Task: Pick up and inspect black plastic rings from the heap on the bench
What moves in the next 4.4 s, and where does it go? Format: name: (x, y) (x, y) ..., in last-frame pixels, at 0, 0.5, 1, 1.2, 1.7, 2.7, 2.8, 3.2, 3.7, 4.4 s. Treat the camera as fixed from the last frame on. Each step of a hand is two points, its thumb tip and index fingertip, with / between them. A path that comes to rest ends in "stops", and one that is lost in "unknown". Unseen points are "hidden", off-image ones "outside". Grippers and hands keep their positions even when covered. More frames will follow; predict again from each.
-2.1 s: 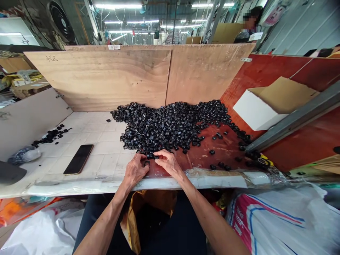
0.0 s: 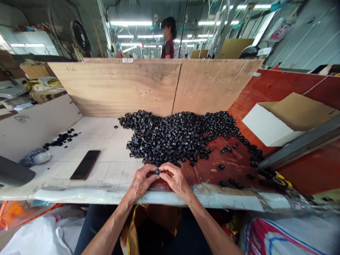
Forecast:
left hand: (190, 176)/(190, 173) (189, 178)/(190, 176) (189, 177)/(189, 175) (188, 176)/(189, 174) (189, 177)/(190, 173) (185, 182)/(185, 180) (187, 173)/(189, 166) (186, 175)/(186, 171) (188, 177)/(185, 175) (195, 186)/(198, 181)
right hand: (194, 175)/(191, 174) (191, 173)/(192, 179) (191, 172)/(193, 180) (191, 174)/(193, 180) (194, 177)/(193, 179) (207, 181)/(205, 181) (212, 173)/(210, 168) (202, 169)/(201, 168) (192, 174)/(192, 166) (198, 170)/(197, 165)

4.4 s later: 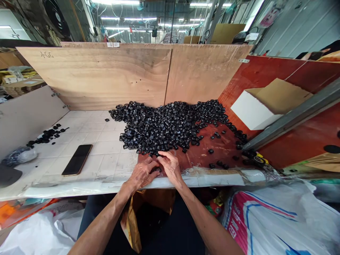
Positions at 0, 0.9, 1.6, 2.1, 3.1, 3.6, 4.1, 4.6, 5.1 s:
black plastic ring: (158, 169) (150, 163) (154, 175) (154, 177) (150, 182) hidden hidden hidden hidden
left hand: (189, 173)/(192, 168) (183, 165)/(183, 161) (184, 166)/(182, 164) (183, 166)/(183, 164) (182, 187)/(184, 184) (171, 161)/(171, 158) (175, 161)/(177, 157) (181, 164)/(180, 161) (180, 164)/(180, 159)
right hand: (192, 158)/(190, 153) (186, 164)/(184, 162) unknown

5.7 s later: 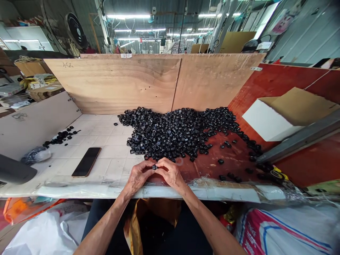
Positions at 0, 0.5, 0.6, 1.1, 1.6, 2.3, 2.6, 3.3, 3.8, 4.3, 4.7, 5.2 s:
black plastic ring: hidden hidden hidden hidden hidden (146, 162) (152, 164) (151, 167) (154, 173) (155, 171) (157, 174) (149, 190)
left hand: (187, 171)/(188, 167) (186, 171)/(187, 168) (186, 171)/(186, 168) (186, 170)/(186, 167) (186, 176)/(188, 172) (179, 164)/(181, 164) (183, 168)/(183, 162) (185, 169)/(184, 166) (184, 169)/(184, 168) (185, 169)/(184, 167) (185, 169)/(184, 167) (182, 187)/(183, 184)
right hand: (189, 169)/(188, 169) (189, 167)/(187, 163) (189, 168)/(188, 170) (189, 168)/(188, 170) (189, 174)/(189, 175) (189, 167)/(189, 168) (188, 166)/(186, 162) (186, 165)/(188, 172) (186, 165)/(184, 169) (186, 164)/(186, 166) (186, 166)/(187, 170) (186, 182)/(187, 184)

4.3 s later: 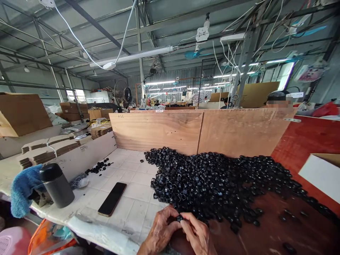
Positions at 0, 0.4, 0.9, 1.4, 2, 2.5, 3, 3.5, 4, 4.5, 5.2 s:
black plastic ring: (180, 218) (181, 222) (172, 243) hidden hidden hidden hidden hidden hidden hidden hidden
black plastic ring: hidden hidden hidden hidden hidden (191, 214) (190, 215) (185, 215) (186, 230) (184, 213) (187, 213)
left hand: (214, 226)/(212, 223) (214, 225)/(212, 223) outside/(212, 251) (207, 215)/(197, 196) (215, 236)/(215, 220) (212, 229)/(212, 220) (216, 230)/(215, 220) (215, 230)/(217, 221) (219, 237)/(220, 230) (223, 231)/(222, 224) (223, 230)/(223, 226)
right hand: (215, 219)/(214, 222) (215, 221)/(216, 228) (216, 248)/(217, 253) (229, 222)/(230, 214) (229, 223)/(227, 218) (231, 230)/(226, 225) (228, 233)/(227, 227) (227, 232)/(224, 226) (224, 233)/(220, 232) (226, 228)/(223, 227) (226, 227)/(223, 229)

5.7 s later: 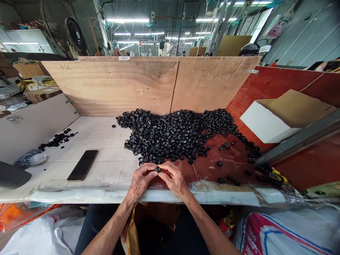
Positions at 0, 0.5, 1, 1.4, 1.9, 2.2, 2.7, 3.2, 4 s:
black plastic ring: (158, 169) (159, 171) (158, 169) (156, 169) (155, 192) (151, 194) hidden hidden hidden
left hand: (189, 172)/(189, 170) (190, 174)/(190, 171) (190, 173)/(189, 170) (188, 172)/(188, 169) (184, 198)/(191, 195) (184, 200)/(186, 197) (181, 173)/(182, 172) (182, 177)/(184, 170) (186, 178)/(185, 172)
right hand: (192, 173)/(189, 169) (194, 170)/(192, 163) (194, 170)/(192, 174) (192, 173)/(193, 176) (189, 188)/(191, 200) (186, 194)/(189, 199) (195, 170)/(194, 167) (194, 171)/(190, 167) (188, 174)/(185, 174)

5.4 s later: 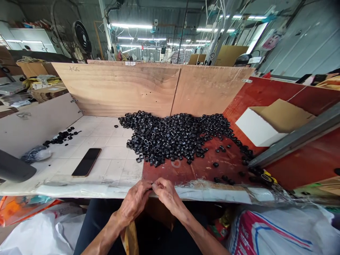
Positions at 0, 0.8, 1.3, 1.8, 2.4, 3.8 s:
black plastic ring: hidden (146, 166) (149, 165) (152, 168) (154, 169) (153, 173)
left hand: (180, 194)/(185, 191) (174, 170)/(177, 166) (180, 171)/(181, 162) (183, 173)/(184, 166) (184, 172)/(185, 170) (184, 175)/(185, 172)
right hand: (187, 186)/(189, 193) (191, 170)/(187, 167) (190, 167)/(192, 167) (188, 170)/(184, 167) (187, 169)/(186, 164) (187, 173)/(186, 174)

